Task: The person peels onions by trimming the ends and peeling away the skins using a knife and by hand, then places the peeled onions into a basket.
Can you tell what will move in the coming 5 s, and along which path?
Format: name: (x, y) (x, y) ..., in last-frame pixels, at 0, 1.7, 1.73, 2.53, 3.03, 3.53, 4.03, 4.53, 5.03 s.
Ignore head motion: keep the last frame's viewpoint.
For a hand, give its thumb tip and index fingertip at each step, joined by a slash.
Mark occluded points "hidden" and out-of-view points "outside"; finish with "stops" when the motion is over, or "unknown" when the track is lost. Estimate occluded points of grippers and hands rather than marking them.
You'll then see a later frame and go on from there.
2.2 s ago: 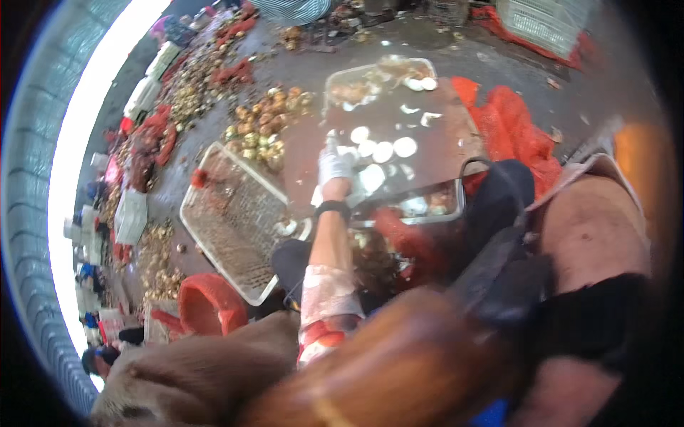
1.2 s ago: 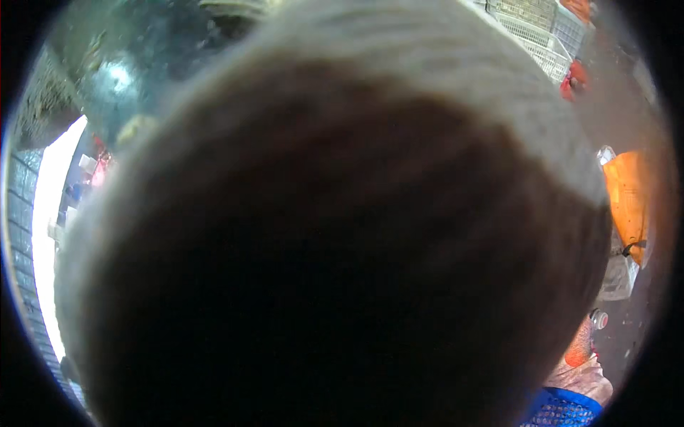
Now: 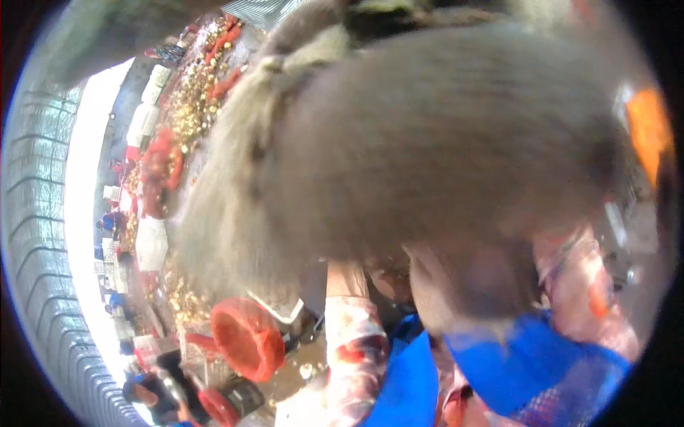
knife with wooden handle: hidden (332, 136) (332, 135) (324, 134) (334, 138) (327, 129) (338, 144) (331, 119) (329, 135)
left hand: (361, 173)/(362, 165) (331, 153)/(311, 134) (328, 154)/(308, 133) (312, 161)/(303, 135) (316, 163)/(302, 139) (310, 156)/(298, 141) (335, 157)/(309, 136) (313, 157)/(306, 129) (337, 165)/(313, 138)
right hand: (441, 114)/(419, 99) (343, 149)/(338, 133) (342, 148)/(337, 133) (334, 160)/(335, 143) (344, 160)/(338, 150) (342, 152)/(331, 141) (341, 163)/(334, 141) (343, 146)/(341, 139) (349, 159)/(345, 154)

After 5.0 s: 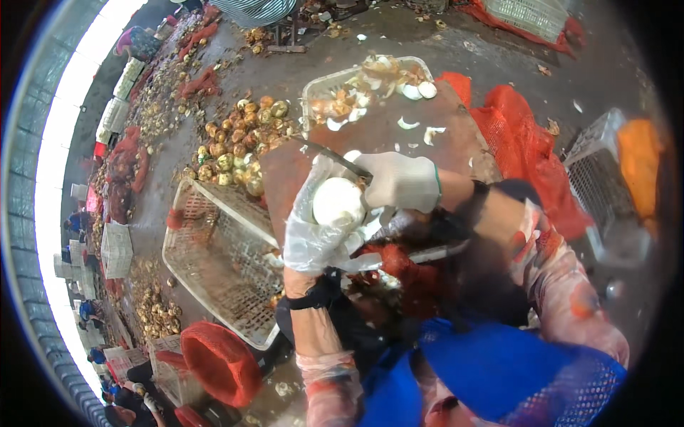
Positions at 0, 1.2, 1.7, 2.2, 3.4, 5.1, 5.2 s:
knife with wooden handle: (344, 162) (339, 211) (343, 212) (330, 227) (346, 213) (370, 255) (376, 231)
large white onion: (338, 204) (284, 213) (287, 213) (277, 216) (352, 241) (344, 262) (355, 254)
left hand: (355, 211)/(326, 165) (233, 211)/(274, 165) (234, 214)/(291, 169) (230, 234)/(278, 182) (345, 255)/(311, 220) (314, 255)/(325, 227) (315, 255)/(336, 227)
right hand: (364, 196)/(358, 185) (378, 225)/(356, 223) (370, 231)/(356, 220) (363, 255)/(372, 254) (368, 234)/(356, 227) (382, 256)/(375, 246) (388, 236)/(384, 228)

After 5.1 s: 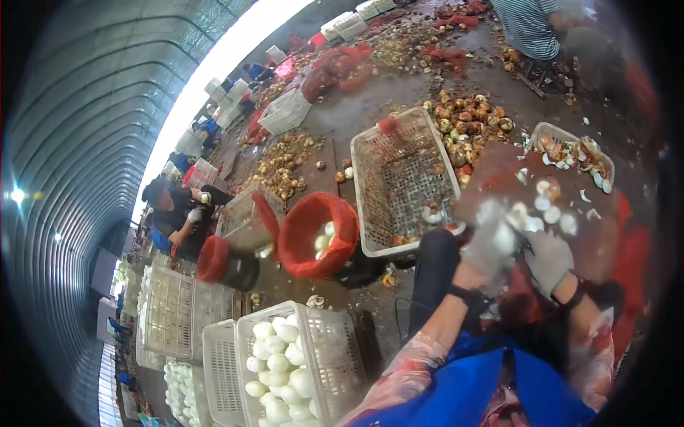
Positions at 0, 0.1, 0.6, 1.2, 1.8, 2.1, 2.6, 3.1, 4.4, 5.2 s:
knife with wooden handle: (524, 241) (534, 234) (522, 239) (534, 225) (529, 248) (544, 223) (546, 189) (545, 161) (518, 220) (513, 207)
large white onion: (504, 234) (514, 236) (490, 233) (387, 224) hidden hidden hidden hidden hidden hidden
reddish-brown onion: hidden hidden hidden hidden (451, 228) (451, 228) (456, 226) hidden (520, 203) (516, 197)
pile of onion trimmings: (547, 207) (547, 207) (547, 207) (547, 207) (541, 221) (545, 208) (540, 184) (528, 177) (586, 171) (586, 171)
left hand: (497, 211)/(511, 205) (496, 213)/(516, 211) (471, 207)/(498, 206) (367, 209)/(389, 199) (360, 207)/(370, 206) (372, 194)/(377, 194) (455, 230)/(456, 226) (437, 232)/(436, 234) (515, 188)/(514, 184) (505, 177)/(505, 181)
right hand: (529, 247)/(530, 239) (537, 242)/(539, 236) (530, 239)/(531, 236) (536, 238)/(541, 236) (541, 261)/(534, 255) (551, 228)/(551, 229) (545, 196)/(549, 202) (537, 184)/(537, 186) (517, 234)/(514, 237) (514, 222)/(512, 223)

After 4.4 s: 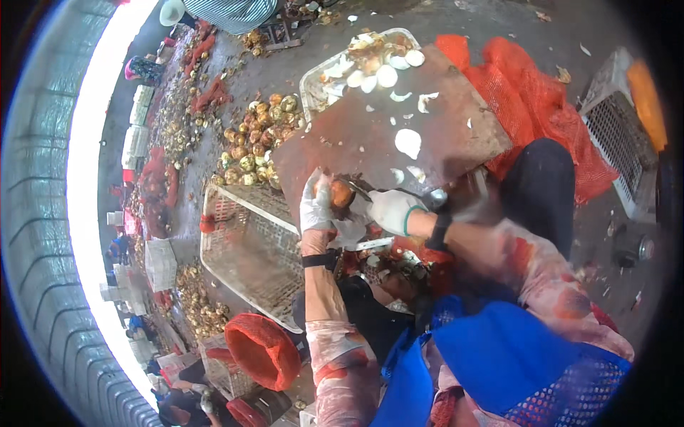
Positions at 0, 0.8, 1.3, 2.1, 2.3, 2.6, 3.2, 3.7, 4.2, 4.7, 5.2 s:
knife with wooden handle: (361, 191) (342, 191) (332, 189) (364, 184) (356, 185) (357, 194) (352, 202) (351, 204) (350, 190) (352, 169) (349, 175)
reddish-brown onion: (339, 194) (334, 185) (327, 190) (340, 197) (340, 202) (348, 200) (342, 201) (339, 193) (337, 187) (339, 174) (341, 189)
left hand: (325, 176)/(324, 169) (311, 174)/(317, 171) (308, 174)/(321, 175) (316, 176)/(331, 178) (321, 187)/(335, 189) (337, 184)/(340, 193) (327, 180)/(329, 176) (320, 176)/(324, 170) (317, 164)/(334, 167) (318, 161)/(332, 161) (323, 178)/(327, 168)
right hand: (373, 206)/(375, 206) (356, 203)/(358, 202) (348, 199)/(351, 195) (381, 204)/(383, 201) (373, 205)/(376, 204) (373, 211)/(376, 209) (367, 215)/(369, 211) (366, 214)/(368, 208) (369, 202)/(359, 177) (360, 179)/(358, 172) (349, 182)/(354, 169)

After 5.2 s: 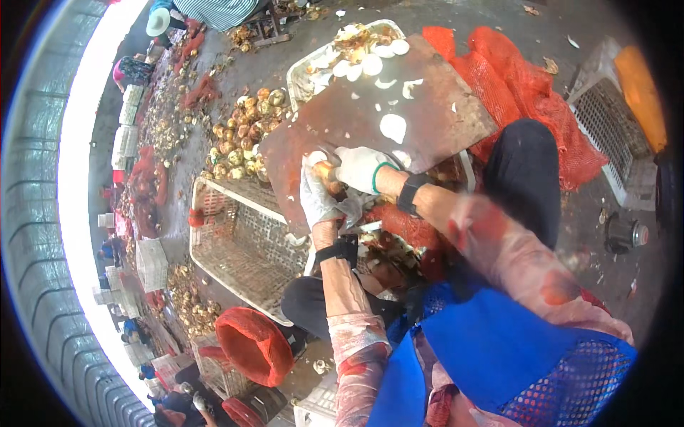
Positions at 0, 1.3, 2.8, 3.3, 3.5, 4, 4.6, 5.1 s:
knife with wooden handle: (335, 162) (347, 167) hidden (355, 166) (348, 173) (349, 163) hidden hidden
reddish-brown onion: (327, 176) (326, 171) (331, 179) (337, 178) (338, 176) (336, 176) (336, 180) (328, 191)
left hand: (309, 167)/(313, 158) (302, 152)/(319, 150) (315, 171)/(320, 164) (315, 164)/(321, 154) (313, 162)/(319, 154) (313, 166)/(315, 158) (314, 174)/(322, 168) (314, 180)/(320, 174)
right hand: (334, 168)/(340, 157) (376, 180)/(368, 172) (332, 171)/(340, 162) (364, 166)/(366, 162) (374, 176)/(372, 171) (362, 165)/(363, 160) (331, 158)/(338, 156) (329, 164)/(335, 159)

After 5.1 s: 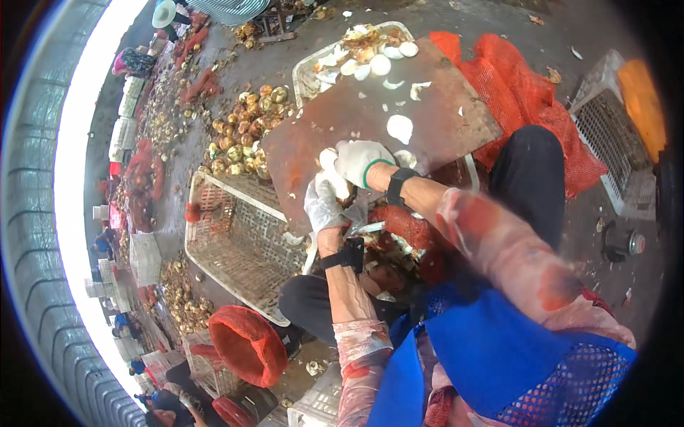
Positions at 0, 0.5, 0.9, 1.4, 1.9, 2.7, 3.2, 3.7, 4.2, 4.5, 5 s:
knife with wooden handle: hidden (350, 162) (349, 169) (353, 174) (349, 167) (354, 174) (363, 162) (368, 182) (360, 190) (352, 181) (367, 184)
right hand: (341, 159)/(347, 155) (356, 174)/(364, 166) (359, 182)/(365, 172) (380, 196)/(373, 185) (364, 180)/(365, 175) (380, 181)/(374, 171) (369, 174)/(369, 170) (376, 196)/(380, 189) (377, 203)/(377, 196) (370, 191)/(373, 186) (386, 211)/(388, 209)

